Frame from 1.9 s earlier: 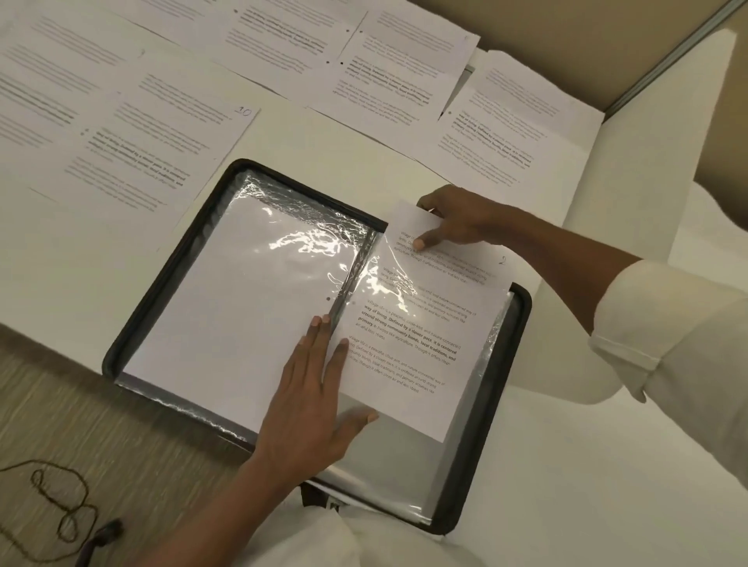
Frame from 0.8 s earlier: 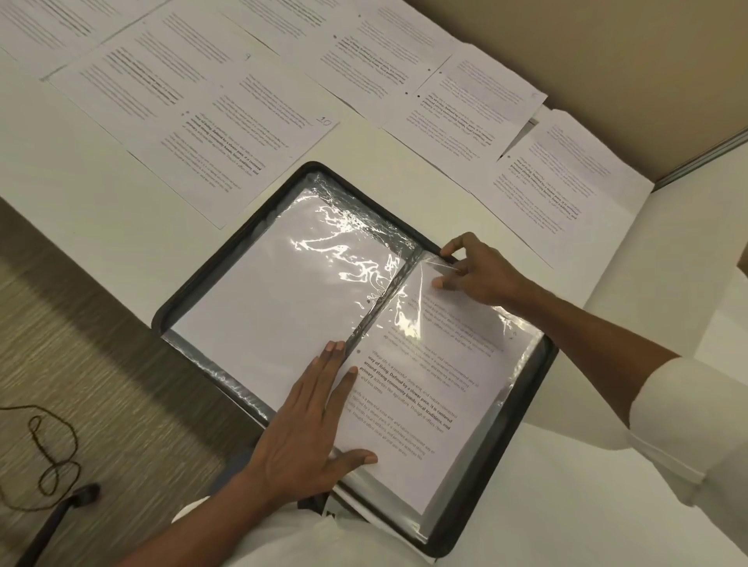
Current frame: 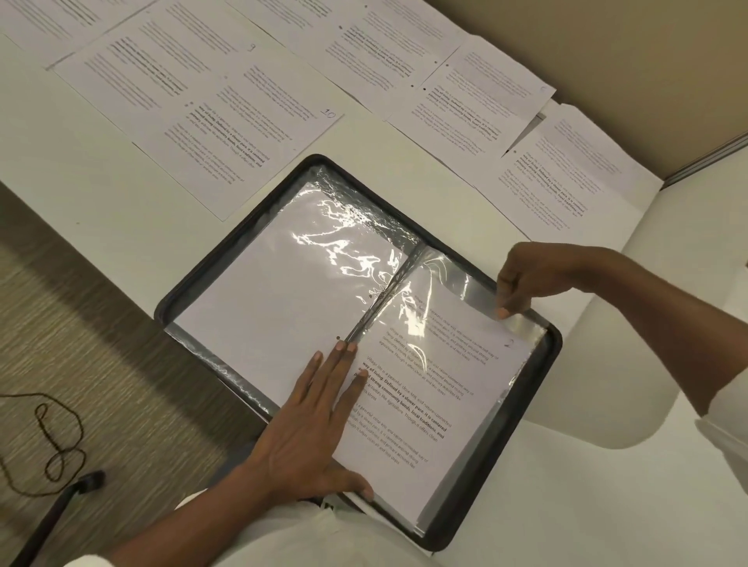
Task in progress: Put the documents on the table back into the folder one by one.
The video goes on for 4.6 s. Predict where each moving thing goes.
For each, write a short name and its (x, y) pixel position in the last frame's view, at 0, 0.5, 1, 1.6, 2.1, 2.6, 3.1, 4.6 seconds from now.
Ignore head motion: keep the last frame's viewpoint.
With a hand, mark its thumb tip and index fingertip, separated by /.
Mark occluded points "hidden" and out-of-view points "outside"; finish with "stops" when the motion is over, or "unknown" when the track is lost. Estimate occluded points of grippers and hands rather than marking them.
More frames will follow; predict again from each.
printed paper sheet: (421, 397) (401, 387) (395, 303) (292, 302) (302, 322) (307, 307) stops
printed paper sheet: (292, 15) (292, 15) (292, 15) (292, 15) (292, 15) (292, 15) (292, 15) outside
clear plastic sleeve: (421, 388) (410, 376) (406, 288) (286, 287) (277, 285) (294, 246) stops
left hand: (384, 485)/(363, 365) (438, 510)/(409, 369) (407, 382)/(388, 367) (254, 261)/(228, 247) (254, 264)/(224, 256) (241, 191)/(211, 201) (214, 39)/(189, 47) outside
right hand: (499, 318)/(506, 311) (481, 249)/(492, 262) (435, 164)/(432, 170) (366, 219)/(377, 213) (332, 243)/(332, 240) (313, 215)/(315, 214) (268, 106)/(272, 107) outside/(288, 1)

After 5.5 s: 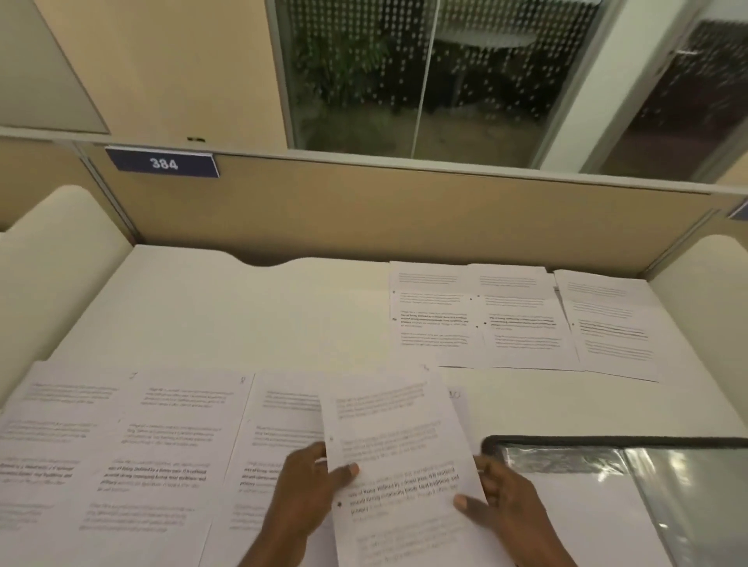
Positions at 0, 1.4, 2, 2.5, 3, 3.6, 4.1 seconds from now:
printed paper sheet: (403, 479) outside outside (666, 532) (628, 412) (624, 361) (626, 359)
clear plastic sleeve: (695, 509) (695, 509) (695, 509) (695, 509) (695, 509) (695, 509) outside
left hand: (357, 471)/(354, 456) outside/(605, 561) (623, 556)/(616, 540) (660, 524)/(653, 522) outside/(737, 565) outside/(719, 495) outside
right hand: (452, 513)/(460, 475) outside (719, 507)/(695, 445) (694, 470)/(670, 443) (678, 374)/(658, 354) (683, 336)/(669, 324) (684, 334)/(677, 323)

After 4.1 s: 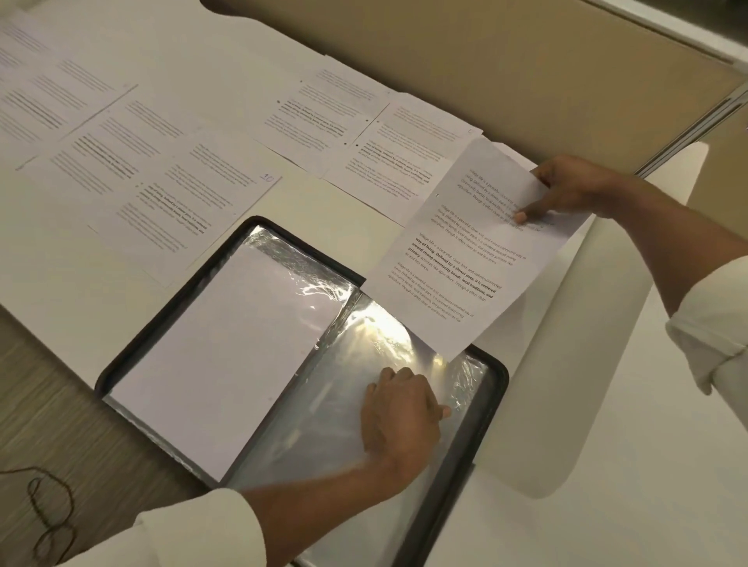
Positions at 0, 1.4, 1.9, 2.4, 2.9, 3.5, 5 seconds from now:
printed paper sheet: (470, 248) (451, 251) (441, 268) (433, 270) (435, 276) (431, 273) (433, 296)
left hand: (451, 400)/(431, 407) (442, 403)/(423, 408) (449, 402)/(415, 363) (460, 446)/(436, 354) (473, 450)/(448, 361) (456, 376)/(446, 336) (382, 288)/(374, 269)
right hand: (518, 227)/(522, 213) (476, 203)/(471, 187) (467, 217)/(475, 207) (476, 236)/(487, 233) (481, 303)/(480, 296) (474, 298)/(474, 292) (485, 326)/(491, 334)

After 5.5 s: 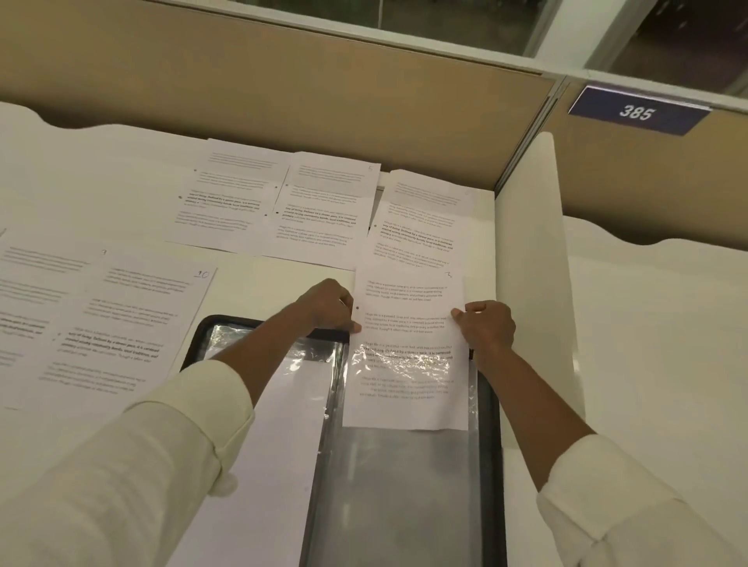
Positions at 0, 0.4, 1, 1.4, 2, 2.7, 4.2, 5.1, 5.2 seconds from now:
printed paper sheet: (407, 345) (399, 350) (402, 378) (398, 410) (406, 412) (405, 444) (411, 479) (406, 488) (406, 487)
clear plastic sleeve: (400, 462) (400, 462) (400, 462) (400, 462) (400, 462) (400, 462) (400, 462) (406, 480) (406, 479)
left hand: (360, 334)/(350, 322) (359, 307)/(348, 295) (358, 341)/(347, 308) (352, 381)/(333, 341) (376, 454)/(330, 394) (378, 526)/(326, 484) (379, 543)/(326, 477) (376, 535)/(328, 475) (373, 530)/(328, 470)
right hand: (454, 313)/(465, 313) (453, 331)/(459, 321) (430, 296)/(421, 286) (426, 322)/(413, 322) (379, 327)/(379, 318) (372, 368)/(376, 343) (430, 404)/(419, 382) (427, 386)/(441, 367) (418, 377)/(437, 359)

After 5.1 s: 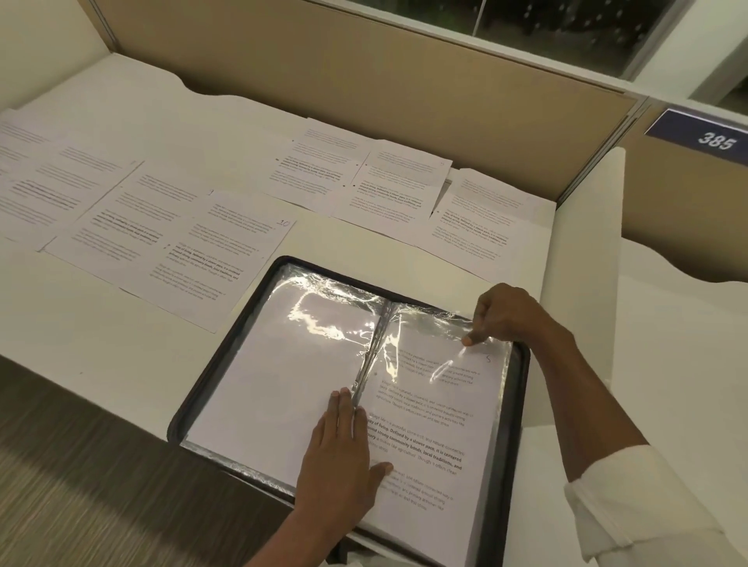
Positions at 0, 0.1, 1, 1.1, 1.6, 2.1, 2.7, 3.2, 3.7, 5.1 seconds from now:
printed paper sheet: (423, 442) (423, 442) (326, 393) (295, 381) (296, 398) (289, 389) (273, 394) stops
printed paper sheet: (318, 165) (318, 165) (318, 165) (318, 165) (318, 165) (318, 165) (318, 165) (318, 165) (316, 165) (263, 295)
clear plastic sleeve: (425, 430) (425, 430) (312, 376) (279, 367) (291, 381) (287, 372) (284, 365) stops
left hand: (392, 462)/(359, 404) (391, 454)/(361, 398) (295, 324)/(321, 362) (283, 324)/(290, 345) (243, 357)/(228, 365) (254, 373)/(226, 362) (250, 186)/(230, 191) (292, 157)/(268, 158) (290, 158)/(273, 158) (220, 285)/(233, 273)
right hand: (462, 347)/(478, 333) (456, 337)/(476, 327) (319, 381)/(316, 361) (281, 370)/(280, 353) (292, 442)/(298, 399) (316, 352)/(319, 346) (311, 199)/(319, 195) (305, 188)/(326, 176) (314, 190)/(325, 180) (286, 312)/(319, 303)

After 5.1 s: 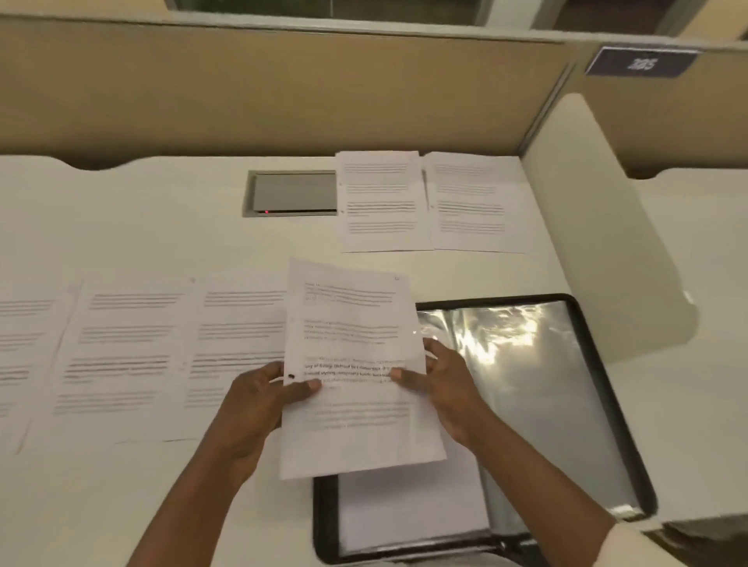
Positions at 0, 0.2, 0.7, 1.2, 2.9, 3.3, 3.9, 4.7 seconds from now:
printed paper sheet: (354, 372) (409, 419) (506, 446) (513, 382) hidden hidden hidden (476, 257)
clear plastic sleeve: (543, 409) (543, 409) (543, 409) (543, 409) hidden hidden hidden (522, 414)
left hand: (325, 388)/(317, 366) (374, 417)/(364, 403) (464, 435)/(460, 408) (485, 364)/(480, 356) unknown
right hand: (390, 378)/(404, 349) (451, 428)/(455, 393) (555, 391)/(559, 324) (542, 324)/(554, 309) unknown

